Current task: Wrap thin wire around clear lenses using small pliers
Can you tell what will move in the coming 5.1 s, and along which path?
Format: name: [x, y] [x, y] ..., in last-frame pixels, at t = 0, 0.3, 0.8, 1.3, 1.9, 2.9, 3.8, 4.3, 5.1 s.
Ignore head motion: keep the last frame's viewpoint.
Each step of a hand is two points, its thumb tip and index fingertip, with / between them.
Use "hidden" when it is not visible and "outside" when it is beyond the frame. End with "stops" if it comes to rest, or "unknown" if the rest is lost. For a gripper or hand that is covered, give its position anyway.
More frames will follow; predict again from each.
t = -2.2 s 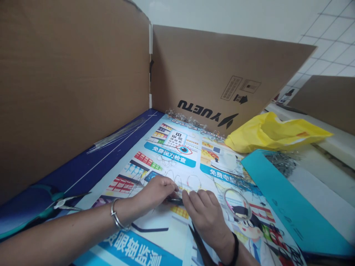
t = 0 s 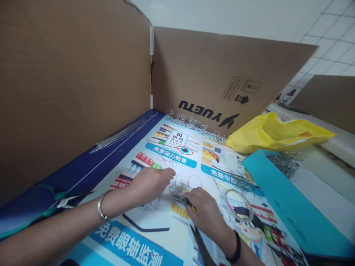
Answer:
small black pliers with yellow-marked handles: [186, 202] [185, 202] [185, 202] [186, 202] [185, 204] [199, 193] [199, 194] [194, 196] [206, 191]
thin wire glasses frame: [169, 171] [166, 167] [166, 164] [166, 164] [166, 164] [166, 164] [166, 164] [166, 164] hidden
thin wire glasses frame: hidden hidden hidden hidden [155, 192] [159, 186] [156, 183] [168, 185] [196, 186]
right hand: [189, 203]/[182, 199] [189, 204]/[183, 199] [189, 204]/[183, 199] [189, 205]/[183, 200] [189, 205]/[183, 202] [195, 194]/[192, 191] [195, 194]/[192, 193] [194, 198]/[189, 193] [197, 193]/[197, 198]

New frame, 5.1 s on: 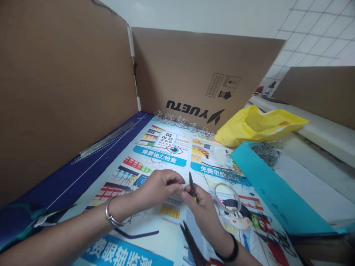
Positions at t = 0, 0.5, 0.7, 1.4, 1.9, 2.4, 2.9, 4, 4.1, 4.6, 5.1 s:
small black pliers with yellow-marked handles: [192, 189] [190, 190] [190, 190] [184, 193] [184, 192] [183, 192] [183, 192] [178, 193] [178, 193] stops
thin wire glasses frame: [183, 185] [180, 185] [178, 184] [171, 183] [171, 183] [171, 184] [172, 183] stops
left hand: [182, 186]/[185, 189] [183, 183]/[183, 188] [177, 176]/[177, 183] [173, 172]/[170, 178] [173, 173]/[170, 179] [173, 173]/[170, 179] [173, 172]/[170, 178] [174, 176]/[172, 179] [174, 177]/[172, 180] stops
right hand: [183, 192]/[184, 197] [181, 193]/[181, 197] [184, 191]/[183, 194] [190, 192]/[186, 185] [190, 191]/[185, 184] [190, 191]/[186, 185] [191, 192]/[186, 189] [187, 193]/[181, 185] [187, 194]/[180, 185] [186, 194]/[180, 185] [184, 193]/[178, 186]

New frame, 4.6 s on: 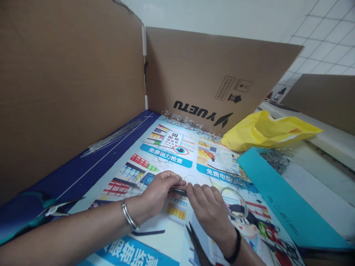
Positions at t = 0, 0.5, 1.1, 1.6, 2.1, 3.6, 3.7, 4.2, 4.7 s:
small black pliers with yellow-marked handles: [184, 193] [182, 194] [182, 194] [185, 194] [187, 198] [195, 189] stops
left hand: [182, 179]/[180, 182] [183, 180]/[181, 183] [183, 180]/[180, 184] [185, 177]/[183, 184] [182, 182]/[188, 188] [183, 178]/[182, 185] stops
right hand: [194, 195]/[187, 186] [191, 195]/[185, 187] [191, 195]/[186, 188] [194, 194]/[189, 194] [192, 200]/[186, 199] [195, 191]/[196, 197] [195, 191]/[195, 197] [192, 192]/[193, 199] [193, 193]/[197, 200]

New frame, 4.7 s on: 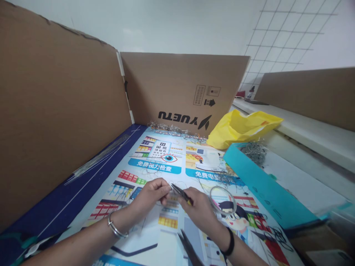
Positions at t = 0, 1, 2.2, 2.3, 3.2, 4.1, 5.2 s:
small black pliers with yellow-marked handles: [184, 194] [193, 183] [194, 181] [194, 180] [194, 181] [195, 181] [176, 217]
thin wire glasses frame: [171, 190] [173, 191] [184, 186] [184, 186] [180, 183] [178, 190] [155, 200]
left hand: [171, 187]/[168, 194] [167, 182]/[167, 186] unknown
right hand: [182, 198]/[187, 205] [191, 184]/[190, 190] [192, 183]/[190, 188] [192, 183]/[191, 189] [193, 185]/[190, 187] [190, 188]/[188, 187] [185, 218]/[178, 214]

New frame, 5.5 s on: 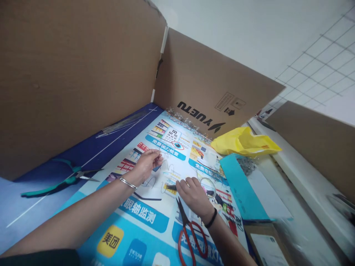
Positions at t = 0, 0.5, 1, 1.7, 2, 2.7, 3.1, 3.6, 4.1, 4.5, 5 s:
small black pliers with yellow-marked handles: [175, 188] [178, 186] [177, 187] [183, 178] [184, 181] [182, 182] [184, 181] [184, 183] [182, 184] [181, 185] [191, 176]
thin wire glasses frame: [166, 169] [167, 169] [167, 170] [172, 170] [175, 173] [176, 176] [175, 173] [174, 173] [173, 173] [174, 175] [179, 170]
left hand: [162, 153]/[160, 153] [162, 155]/[162, 151] [165, 156]/[166, 156] [171, 161]/[172, 165] [175, 167]/[175, 172] [176, 173]/[177, 173] [177, 175]/[176, 177] [174, 174]/[173, 178] [172, 173]/[170, 178] [173, 176]/[173, 182] [176, 160]/[176, 156]
right hand: [182, 189]/[176, 183] [184, 188]/[180, 182] [181, 187]/[180, 188] [187, 180]/[185, 177] [185, 183]/[183, 180] [180, 185]/[177, 186] [185, 184]/[183, 180] [181, 185]/[180, 185] [180, 187]/[178, 186] [180, 188]/[178, 189] [187, 177]/[185, 178]

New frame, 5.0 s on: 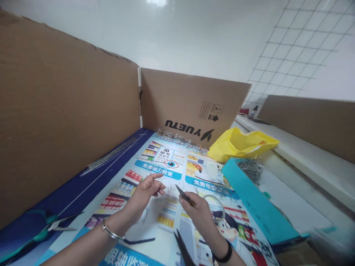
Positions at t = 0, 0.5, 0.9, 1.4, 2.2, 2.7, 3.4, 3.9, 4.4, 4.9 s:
small black pliers with yellow-marked handles: [186, 197] [184, 181] [185, 185] [184, 186] [180, 190] stops
thin wire glasses frame: [169, 193] [177, 186] [176, 188] [175, 189] [173, 189] [171, 193] stops
left hand: [161, 181]/[163, 176] [171, 179]/[169, 180] [170, 180]/[167, 184] [170, 181]/[168, 185] [174, 185]/[175, 189] [170, 189]/[169, 195] [170, 187]/[168, 192] [172, 188]/[168, 194] [171, 192]/[173, 196] [170, 191]/[171, 195]
right hand: [181, 199]/[179, 201] [180, 183]/[178, 186] [180, 186]/[178, 188] [179, 188]/[177, 190] [176, 192]/[177, 197] [174, 196]/[175, 202] [177, 192]/[177, 197] stops

